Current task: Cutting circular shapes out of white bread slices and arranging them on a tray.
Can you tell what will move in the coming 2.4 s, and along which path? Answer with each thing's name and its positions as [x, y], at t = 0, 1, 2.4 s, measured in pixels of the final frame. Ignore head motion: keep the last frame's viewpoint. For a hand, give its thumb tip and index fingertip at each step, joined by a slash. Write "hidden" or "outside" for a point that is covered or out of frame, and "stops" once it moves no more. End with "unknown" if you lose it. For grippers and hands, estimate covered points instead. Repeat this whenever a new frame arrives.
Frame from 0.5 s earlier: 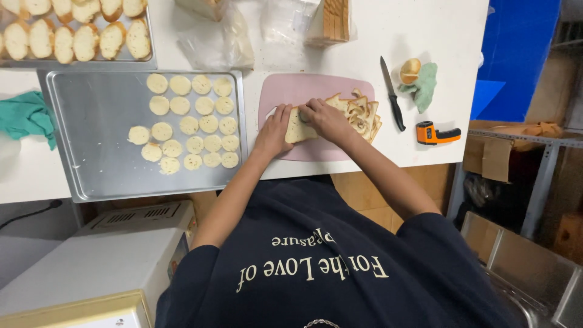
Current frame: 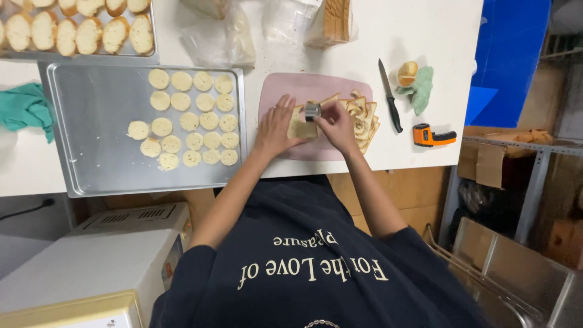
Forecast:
round metal cutter: [312, 111] [297, 118] hidden
white bread circle: hidden [162, 102] [129, 90]
left hand: [303, 144]/[292, 99] [177, 107]/[158, 100] [147, 104]/[117, 79]
right hand: [315, 117]/[319, 109] [300, 129]/[301, 106] [269, 102]/[275, 77]

